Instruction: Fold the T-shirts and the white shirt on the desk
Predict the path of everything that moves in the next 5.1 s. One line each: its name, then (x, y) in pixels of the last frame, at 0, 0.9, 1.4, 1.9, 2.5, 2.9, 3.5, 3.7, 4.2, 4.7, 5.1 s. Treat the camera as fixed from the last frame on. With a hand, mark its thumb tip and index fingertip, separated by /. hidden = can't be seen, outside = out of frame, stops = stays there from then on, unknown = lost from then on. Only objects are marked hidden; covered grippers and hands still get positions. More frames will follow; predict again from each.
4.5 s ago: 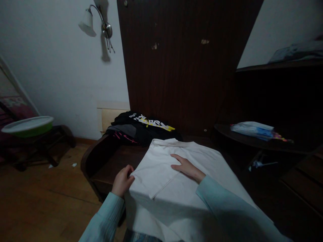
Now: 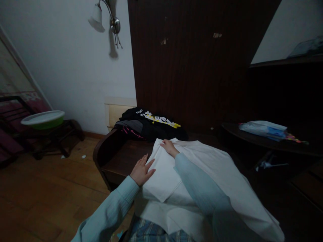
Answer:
white T-shirt: (184, 185) (185, 185) (184, 185) (182, 184) (178, 180) (179, 181) (181, 182) (179, 182) stops
left hand: (153, 170)/(154, 160) (153, 155)/(152, 154) (154, 160)/(155, 155) (152, 164)/(151, 161) (138, 158)/(137, 156) (165, 152)/(165, 155) (164, 156)/(166, 154) (161, 158)/(163, 155) (161, 153)/(158, 156) (169, 151)/(168, 153) (169, 151)/(168, 154)
right hand: (160, 145)/(161, 145) (160, 144)/(158, 142) (158, 144)/(159, 141) (159, 138)/(160, 138) (152, 136)/(152, 131) (174, 134)/(171, 134) (201, 149)/(202, 146) (200, 147)/(199, 146) (201, 145)/(201, 140) (246, 188)/(241, 188) unknown

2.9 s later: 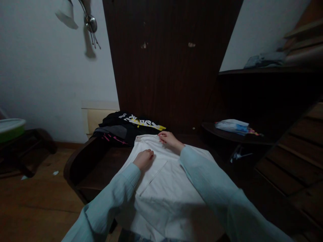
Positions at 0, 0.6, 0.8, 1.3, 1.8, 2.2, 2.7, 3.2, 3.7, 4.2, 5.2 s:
left hand: (152, 156)/(152, 159) (150, 161)/(153, 158) (147, 163)/(150, 159) (148, 158)/(145, 161) (156, 154)/(155, 157) (155, 155)/(155, 157) (156, 155)/(155, 157) (156, 154)/(155, 157) (173, 161)/(171, 161) (172, 157)/(170, 159) (173, 160)/(175, 162)
right hand: (159, 136)/(157, 136) (186, 149)/(187, 145) (184, 147)/(184, 145) (185, 144)/(185, 140) (224, 179)/(221, 180) unknown

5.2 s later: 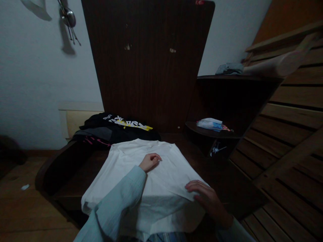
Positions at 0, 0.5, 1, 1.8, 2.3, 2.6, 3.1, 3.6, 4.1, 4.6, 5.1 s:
left hand: (159, 159)/(161, 161) (157, 163)/(162, 164) (158, 163)/(162, 164) (122, 159)/(122, 151) (122, 161)/(119, 154) (122, 164)/(117, 157) (151, 161)/(152, 153) (154, 168)/(150, 157) (152, 162)/(145, 154) (153, 158)/(145, 150) (155, 165)/(149, 155)
right hand: (194, 195)/(189, 193) (173, 147)/(172, 147) (177, 147)/(175, 148) (167, 154)/(167, 149) (169, 156)/(169, 150) (170, 157)/(169, 151) (170, 158)/(169, 152) (172, 161)/(171, 155) (172, 161)/(171, 155) (171, 159)/(170, 154) (174, 164)/(173, 157)

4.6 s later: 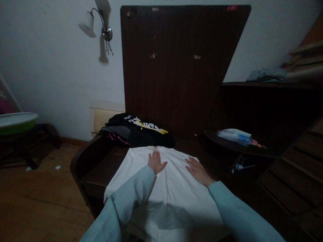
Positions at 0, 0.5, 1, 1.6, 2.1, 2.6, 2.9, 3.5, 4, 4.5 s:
left hand: (167, 160)/(159, 152) (169, 168)/(163, 157) (170, 162)/(165, 152) (164, 171)/(159, 160) unknown
right hand: (186, 165)/(185, 159) (188, 171)/(187, 164) (188, 165)/(188, 159) (176, 162)/(173, 158) (163, 150)/(163, 146) (167, 167)/(167, 159) (167, 166)/(168, 157) (173, 160)/(170, 157) (193, 171)/(188, 159) (193, 172)/(186, 163)

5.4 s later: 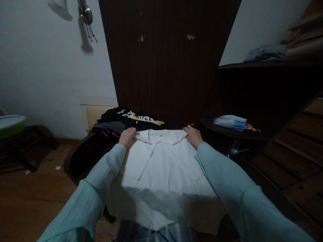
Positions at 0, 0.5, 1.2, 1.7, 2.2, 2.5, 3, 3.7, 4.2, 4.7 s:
left hand: (133, 134)/(136, 134) (139, 145)/(141, 144) (149, 146)/(149, 147) (147, 149)/(147, 149) (148, 149)/(148, 149) (148, 148)/(148, 149) (147, 148)/(147, 151) stops
right hand: (188, 134)/(183, 132) (180, 144)/(177, 145) (168, 146)/(168, 140) (169, 149)/(170, 143) (171, 150)/(168, 150) (171, 151)/(169, 152) (171, 151)/(169, 152) (171, 151)/(169, 152) (154, 153)/(154, 153) (155, 150)/(155, 153)

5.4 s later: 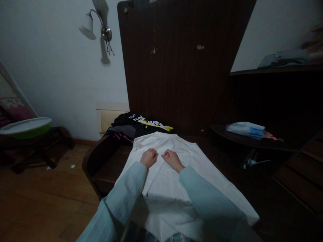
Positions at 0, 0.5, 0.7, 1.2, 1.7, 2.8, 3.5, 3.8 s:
left hand: (156, 155)/(156, 157) (153, 154)/(153, 155) (142, 152)/(142, 150) (145, 152)/(142, 145) (150, 152)/(150, 147) (154, 156)/(154, 156) stops
right hand: (162, 156)/(164, 157) (164, 159)/(165, 161) (164, 159)/(165, 161) (163, 159)/(165, 160) (161, 160)/(160, 160) (175, 164)/(176, 166) (174, 163)/(175, 165) (173, 159)/(173, 162)

